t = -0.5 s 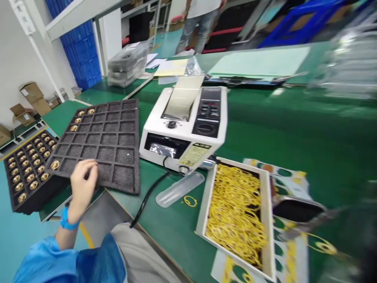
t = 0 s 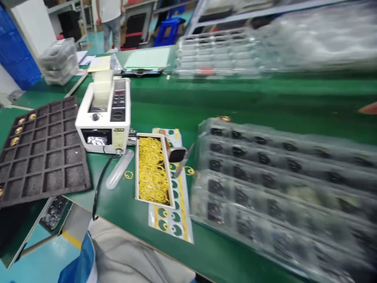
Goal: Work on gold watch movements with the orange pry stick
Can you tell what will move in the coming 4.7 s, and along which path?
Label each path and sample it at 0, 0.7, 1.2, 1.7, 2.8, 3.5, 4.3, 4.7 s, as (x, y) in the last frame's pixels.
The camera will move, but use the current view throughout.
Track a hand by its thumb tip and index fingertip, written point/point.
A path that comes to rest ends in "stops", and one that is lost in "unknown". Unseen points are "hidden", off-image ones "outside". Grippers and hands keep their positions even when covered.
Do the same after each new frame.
orange pry stick: hidden (224, 276) outside (204, 280) (177, 274) (161, 262) (219, 279) (173, 272)
gold watch case: (40, 199) (148, 201) (159, 206) (158, 204) (160, 213) (161, 217) (156, 212) (149, 209)
left hand: (11, 186)/(1, 190) (142, 200)/(143, 180) (148, 212)/(151, 191) (147, 206)/(148, 187) (149, 214)/(149, 197) (150, 220)/(148, 203) (157, 217)/(151, 192) (153, 215)/(147, 192)

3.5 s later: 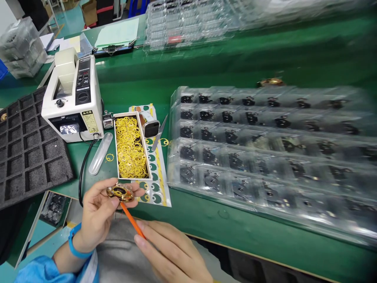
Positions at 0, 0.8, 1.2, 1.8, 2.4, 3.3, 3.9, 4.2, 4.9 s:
orange pry stick: (139, 231) (181, 232) (149, 237) (207, 234) (160, 255) (135, 240) (154, 155) (271, 132) (286, 98)
gold watch case: (120, 192) (124, 188) (123, 187) (120, 194) (118, 202) (103, 232) (102, 200) (118, 190) (121, 191)
left hand: (121, 197)/(118, 181) (130, 192)/(126, 171) (130, 191)/(126, 171) (135, 194)/(131, 187) (127, 196)/(133, 194) (115, 224)/(116, 199) (117, 205)/(114, 184) (121, 197)/(128, 187) (119, 199)/(128, 182)
right hand: (147, 244)/(131, 241) (149, 210)/(140, 205) (139, 213)/(121, 206) (199, 227)/(164, 222) (140, 212)/(129, 211) (116, 226)/(119, 240) (147, 158)/(144, 160) (257, 134)/(236, 131) (231, 113)/(238, 113)

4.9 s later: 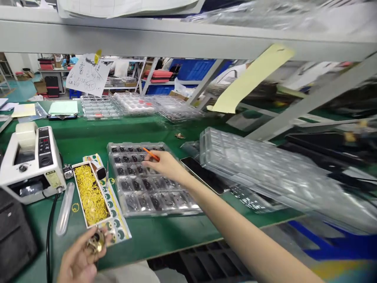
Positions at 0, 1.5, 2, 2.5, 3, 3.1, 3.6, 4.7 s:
orange pry stick: (152, 155) (169, 236) (152, 234) (136, 245) (125, 243) (133, 256) (140, 271) (148, 279)
gold watch case: (96, 242) (136, 239) (126, 241) (117, 236) (107, 242) (104, 245) (110, 257) (103, 263)
round metal watch case back: hidden (138, 241) (126, 243) (117, 237) hidden hidden hidden hidden
left hand: (95, 255)/(99, 232) (136, 253)/(133, 219) (129, 252)/(125, 219) (123, 239)/(118, 228) (114, 241)/(112, 246) (110, 241)/(107, 249) (116, 254)/(108, 242) (113, 254)/(103, 256)
right hand: (139, 162)/(141, 162) (142, 238)/(146, 249) (131, 236)/(133, 248) (122, 233)/(123, 240) (113, 236)/(115, 244) (116, 244)/(115, 244) (116, 252)/(110, 254) (121, 254)/(117, 256)

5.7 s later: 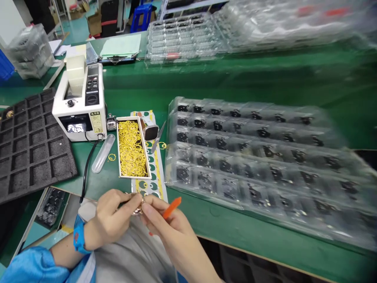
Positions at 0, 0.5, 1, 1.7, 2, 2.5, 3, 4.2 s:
orange pry stick: (171, 209) (185, 229) (203, 253) (177, 219) (173, 217) (173, 212) hidden (234, 224)
gold watch case: (135, 207) (152, 225) (178, 251) (166, 230) (158, 225) (144, 216) hidden (181, 95)
piece of clear tape: hidden (77, 131) (107, 126) (155, 230) (150, 225) hidden hidden hidden
left hand: (128, 203)/(148, 198) (77, 125)/(79, 134) (107, 135)/(104, 149) (152, 218)/(143, 233) (144, 213)/(133, 225) (159, 224)/(163, 219) (89, 190)/(96, 188) (69, 159)/(67, 160)

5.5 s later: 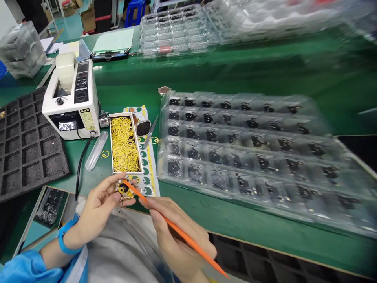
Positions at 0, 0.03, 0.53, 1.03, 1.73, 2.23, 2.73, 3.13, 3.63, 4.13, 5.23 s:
orange pry stick: (176, 229) (174, 228) (159, 236) (154, 225) (147, 212) (143, 171) (270, 178) (256, 186) (177, 225) (182, 203) (159, 190)
gold watch case: (125, 189) (126, 189) (127, 189) (124, 196) (128, 199) (111, 183) (106, 184) (115, 186) (139, 186) (131, 185) (130, 188)
left hand: (124, 191)/(128, 174) (124, 191)/(128, 174) (127, 189)/(130, 177) (140, 201)/(131, 194) (126, 208)/(140, 187) (115, 191)/(114, 173) (105, 182)/(107, 173) (116, 185)/(118, 172) (154, 200)/(149, 205) (131, 194)/(133, 172) (133, 196)/(135, 176)
right hand: (149, 209)/(145, 201) (148, 208)/(143, 200) (150, 217)/(130, 208) unknown

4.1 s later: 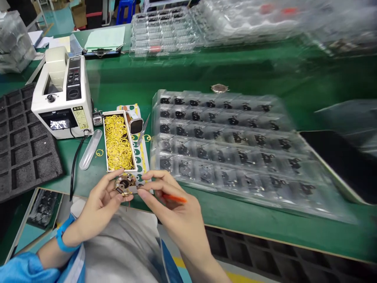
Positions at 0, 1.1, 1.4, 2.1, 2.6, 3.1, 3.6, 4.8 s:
orange pry stick: (174, 199) (153, 187) (149, 189) (144, 197) (145, 223) (143, 202) (142, 203) (149, 219)
gold watch case: (125, 184) (125, 186) (124, 185) (121, 186) (121, 192) (123, 189) (119, 187) (121, 202)
round metal watch case back: (132, 189) (125, 188) (124, 186) (122, 189) (121, 192) hidden hidden hidden
left hand: (126, 193)/(127, 171) (128, 195)/(129, 174) (128, 192)/(129, 175) (124, 188)/(124, 191) (126, 190)/(121, 188) (129, 190)/(121, 186) (130, 190)/(121, 189) (123, 202)/(130, 192)
right hand: (139, 188)/(136, 194) (130, 182)/(130, 192) (129, 182)/(129, 191) (128, 188)/(128, 192) (130, 192)/(125, 191) (127, 191)/(125, 190) (127, 189)/(125, 193) (130, 203)/(123, 201)

